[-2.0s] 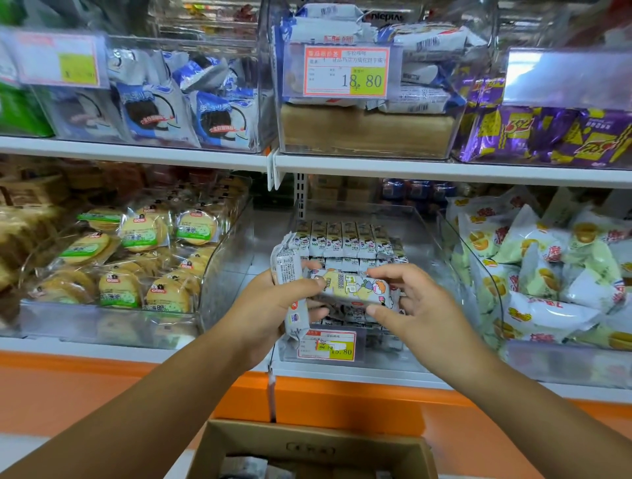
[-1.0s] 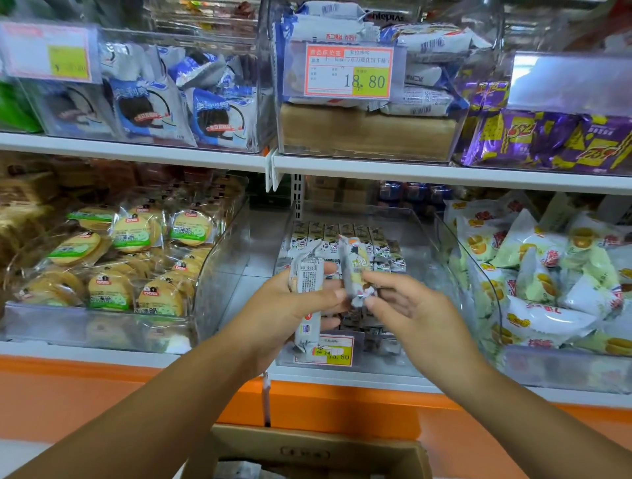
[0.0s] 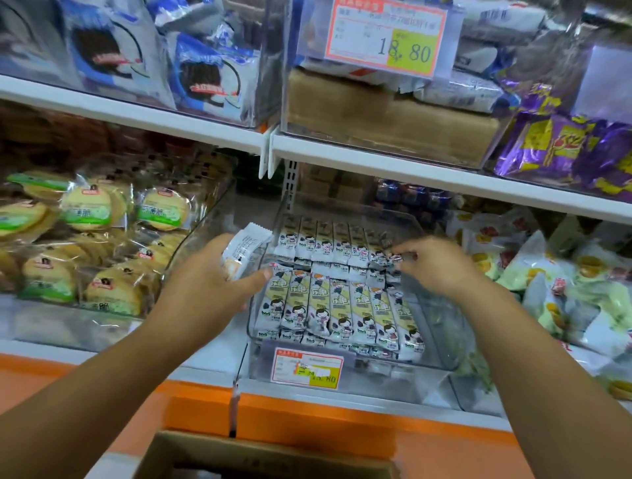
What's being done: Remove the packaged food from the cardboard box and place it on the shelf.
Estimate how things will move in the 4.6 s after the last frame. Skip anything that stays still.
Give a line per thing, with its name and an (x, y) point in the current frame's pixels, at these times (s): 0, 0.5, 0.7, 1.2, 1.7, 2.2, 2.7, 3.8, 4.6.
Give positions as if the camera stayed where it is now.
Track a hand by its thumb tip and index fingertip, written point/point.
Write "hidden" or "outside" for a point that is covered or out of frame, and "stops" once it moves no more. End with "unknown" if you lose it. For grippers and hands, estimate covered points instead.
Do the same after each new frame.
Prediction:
small white and yellow snack packet: (243, 253) (242, 255) (242, 255) (316, 302) (329, 322) (336, 300) (317, 264) (278, 278) (278, 278)
left hand: (272, 266)/(261, 251) (270, 266)/(258, 252) (272, 267)/(260, 251) (325, 284)/(333, 267) (317, 280)/(311, 258) (312, 293)/(305, 272) (284, 269)/(282, 259) (171, 472)/(185, 457) outside
right hand: (398, 262)/(390, 248) (398, 266)/(395, 245) (398, 261)/(392, 243) (358, 329)/(377, 306) (350, 341)/(339, 311) (356, 305)/(369, 274) (315, 281)/(328, 250) (310, 393)/(291, 382) outside

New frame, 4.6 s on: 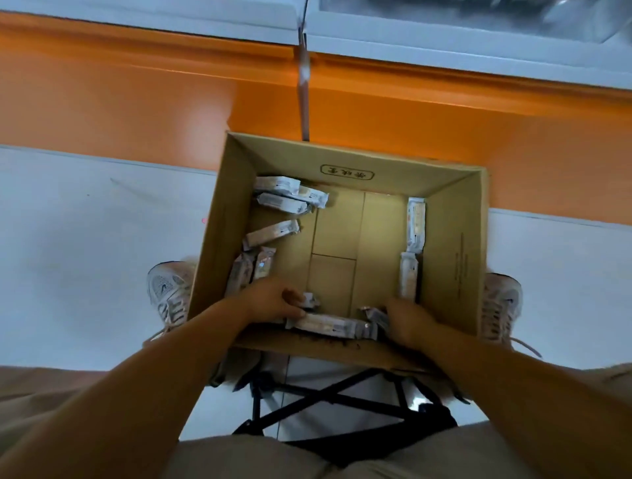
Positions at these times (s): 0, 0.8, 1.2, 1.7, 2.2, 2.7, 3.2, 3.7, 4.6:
small white and yellow snack packet: (377, 317) (352, 304) (354, 294) (385, 235) (589, 45) hidden hidden outside hidden
small white and yellow snack packet: (326, 325) (326, 325) (324, 329) (341, 240) (354, 72) hidden hidden hidden hidden
small white and yellow snack packet: hidden hidden hidden hidden (324, 210) outside outside outside outside
small white and yellow snack packet: (301, 299) (295, 277) (298, 275) (311, 254) (280, 99) outside outside outside outside
left hand: (305, 316)/(303, 300) (292, 291)/(281, 285) (305, 299)/(304, 289) (347, 228)/(342, 228) (385, 77)/(384, 59) unknown
right hand: (384, 326)/(386, 318) (351, 332)/(353, 304) (353, 326)/(353, 295) (354, 261)/(361, 233) (398, 133)/(401, 71) unknown

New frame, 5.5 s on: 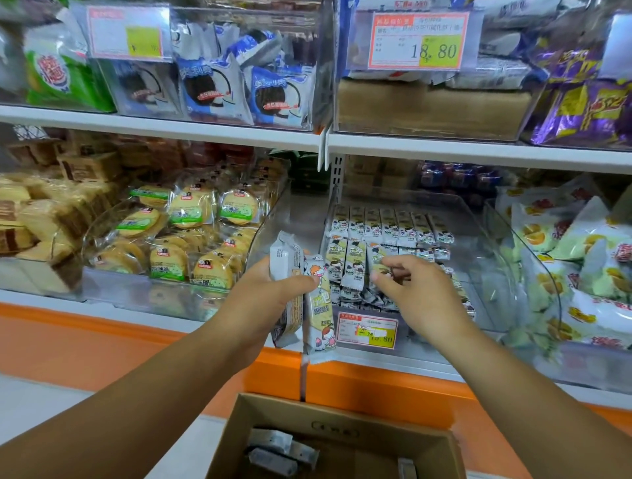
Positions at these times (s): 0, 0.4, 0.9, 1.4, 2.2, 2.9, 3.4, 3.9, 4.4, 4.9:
small white and yellow snack packet: (319, 306) (329, 308) (411, 254) (395, 267) stops
small white and yellow snack packet: (286, 288) (291, 288) (289, 286) (322, 289) (373, 293) (398, 269) (419, 277) (415, 271) stops
left hand: (316, 277)/(309, 270) (324, 274)/(320, 260) (323, 269)/(316, 258) (324, 275)/(342, 263) (349, 287)/(351, 284) (380, 284)/(392, 267) (328, 285)/(326, 249) (283, 380)/(295, 356) outside outside
right hand: (373, 271)/(380, 257) (366, 282)/(368, 256) (411, 273)/(408, 247) (394, 278)/(392, 254) (400, 306)/(400, 286) (391, 303)/(398, 263) (423, 283)/(418, 264) (439, 376)/(429, 358) outside outside

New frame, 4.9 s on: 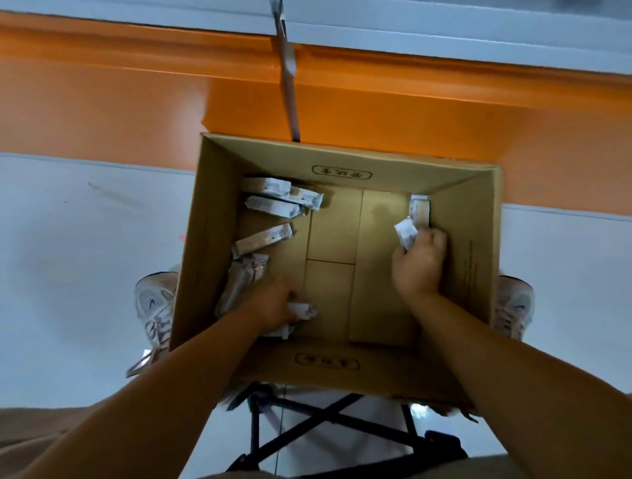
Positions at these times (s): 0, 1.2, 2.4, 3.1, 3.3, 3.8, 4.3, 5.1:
small white and yellow snack packet: (407, 235) (377, 273) hidden hidden hidden hidden hidden hidden
small white and yellow snack packet: (420, 214) (355, 300) hidden hidden hidden hidden hidden hidden
small white and yellow snack packet: (299, 311) (318, 252) hidden hidden hidden hidden hidden hidden
left hand: (301, 311)/(295, 303) (353, 241)/(359, 248) unknown
right hand: (402, 250)/(417, 233) (347, 270)/(356, 235) unknown

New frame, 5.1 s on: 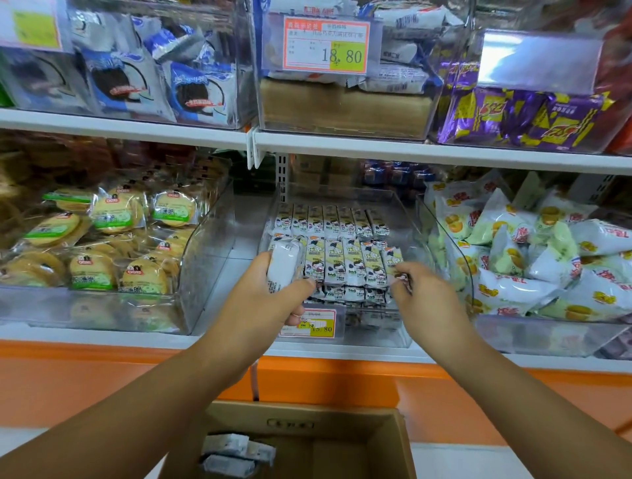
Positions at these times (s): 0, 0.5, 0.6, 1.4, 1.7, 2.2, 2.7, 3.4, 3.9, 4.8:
small white and yellow snack packet: (283, 265) (308, 281) (307, 280) (328, 283) (313, 264) (297, 230) (282, 215) stops
left hand: (310, 274)/(305, 259) (327, 298)/(320, 260) (336, 299)/(325, 264) (300, 284)/(298, 277) (310, 282)/(306, 257) (270, 255)/(258, 225) (267, 258)/(270, 225) (223, 343)/(232, 320) outside outside
right hand: (395, 274)/(395, 259) (369, 287)/(370, 245) (329, 325)/(335, 271) (358, 277)/(351, 256) (299, 308)/(304, 262) (292, 240)/(291, 220) (288, 216)/(284, 195) (285, 251)/(267, 226) (282, 476)/(277, 457) (252, 476)/(257, 437)

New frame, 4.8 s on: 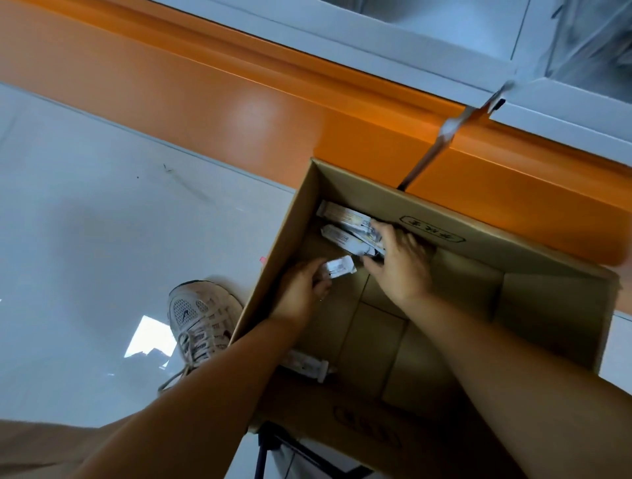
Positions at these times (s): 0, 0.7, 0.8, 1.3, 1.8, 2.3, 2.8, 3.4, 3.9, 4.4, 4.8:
small white and yellow snack packet: (345, 216) (366, 239) (381, 239) (391, 257) (404, 295) (455, 379) outside hidden hidden hidden hidden
small white and yellow snack packet: (372, 238) (381, 270) (383, 275) (383, 298) (387, 339) (411, 396) (477, 416) (592, 433) hidden hidden hidden
small white and yellow snack packet: (347, 240) (347, 240) (347, 240) (366, 259) (381, 305) (415, 385) (501, 413) hidden hidden hidden hidden
small white and yellow snack packet: (336, 269) (331, 268) (334, 268) (341, 252) (350, 287) (363, 327) (408, 335) (568, 340) hidden hidden hidden
left hand: (325, 281)/(324, 259) (346, 270)/(334, 261) (349, 266)/(334, 261) (365, 256)/(352, 260) (373, 299)/(363, 290) (401, 337)/(399, 306) (451, 307)/(441, 255) (537, 277)/(516, 204) unknown
right hand: (363, 256)/(374, 222) (367, 251)/(381, 231) (380, 251)/(389, 241) (373, 287)/(384, 275) (380, 316)/(382, 302) (398, 338)/(399, 312) (455, 335)/(476, 280) (623, 310)/(622, 242) unknown

